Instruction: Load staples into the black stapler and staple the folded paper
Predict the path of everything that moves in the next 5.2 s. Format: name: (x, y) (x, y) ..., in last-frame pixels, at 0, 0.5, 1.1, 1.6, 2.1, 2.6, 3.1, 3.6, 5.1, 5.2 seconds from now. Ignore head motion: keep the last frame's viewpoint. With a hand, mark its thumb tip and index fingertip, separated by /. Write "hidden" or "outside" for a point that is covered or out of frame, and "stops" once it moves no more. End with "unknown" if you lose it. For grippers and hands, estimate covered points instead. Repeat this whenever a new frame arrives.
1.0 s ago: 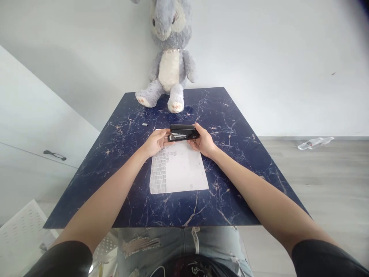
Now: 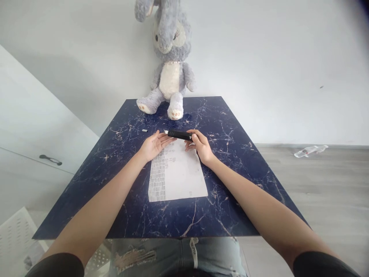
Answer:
black stapler: (179, 135) (174, 142) (171, 153) (171, 154) (168, 157) (168, 156) (175, 154) (175, 154) (183, 144) (184, 144)
left hand: (161, 129)/(168, 133) (161, 131)/(166, 132) (155, 129)/(153, 125) (166, 137)/(164, 130) (169, 142)/(170, 132) (168, 141)/(170, 134) (149, 127)/(151, 127) (142, 139)/(146, 132) (172, 148)/(170, 144) (172, 148)/(171, 144)
right hand: (192, 134)/(187, 133) (183, 147)/(176, 136) (182, 140)/(182, 149) (180, 147)/(176, 146) (172, 160)/(164, 149) (171, 159)/(164, 148) (193, 136)/(193, 135) (216, 135)/(211, 136) (186, 148)/(183, 141) (186, 147)/(183, 141)

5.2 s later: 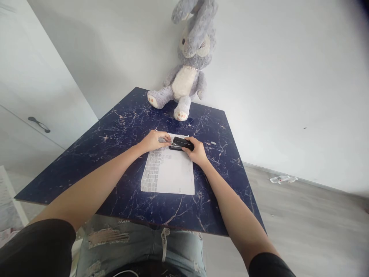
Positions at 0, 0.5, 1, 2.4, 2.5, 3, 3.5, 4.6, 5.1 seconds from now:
black stapler: (182, 145) (182, 144) (184, 143) (198, 137) (200, 137) (199, 138) (195, 142) stops
folded white printed paper: (170, 165) (170, 165) (170, 165) (170, 165) (170, 162) (165, 163) (161, 163) (161, 164) (165, 165)
left hand: (172, 145)/(171, 141) (173, 145)/(173, 145) (169, 144)/(172, 144) (174, 149)/(179, 142) (174, 149)/(178, 144) (174, 153)/(179, 147) (174, 154)/(185, 150) (178, 157)/(187, 153) (181, 158)/(190, 153)
right hand: (184, 148)/(183, 141) (184, 148)/(183, 141) (184, 147)/(185, 140) (196, 138)/(201, 134) (198, 138)/(202, 135) (200, 140)/(203, 135) (193, 144)/(193, 136) (193, 148)/(189, 141) (191, 139)/(187, 141)

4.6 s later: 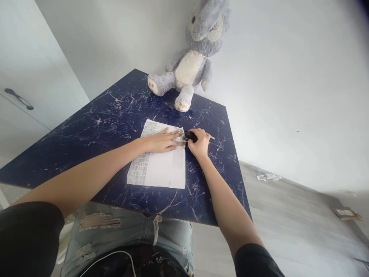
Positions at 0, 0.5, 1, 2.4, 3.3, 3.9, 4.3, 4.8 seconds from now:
right hand: (192, 140)/(188, 133) (191, 131)/(187, 133) (188, 132)/(187, 135) (199, 132)/(209, 115) (183, 134)/(182, 123) (182, 136)/(180, 129) (181, 136)/(179, 132) (183, 133)/(183, 134)

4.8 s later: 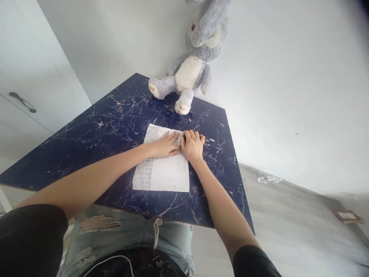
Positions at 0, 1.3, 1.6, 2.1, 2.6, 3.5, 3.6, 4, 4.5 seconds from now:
black stapler: (193, 138) (200, 138) stops
right hand: (183, 136)/(183, 136) (195, 133)/(195, 135) stops

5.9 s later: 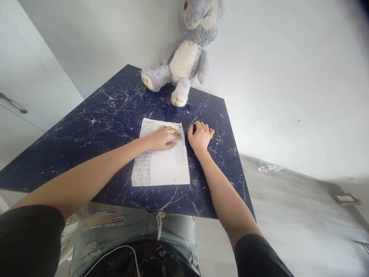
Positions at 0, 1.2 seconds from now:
black stapler: (199, 131) (178, 148)
folded white printed paper: (161, 152) (168, 160)
left hand: (174, 144)/(181, 142) (137, 97)/(132, 116)
right hand: (193, 126)/(192, 128) (169, 143)/(171, 143)

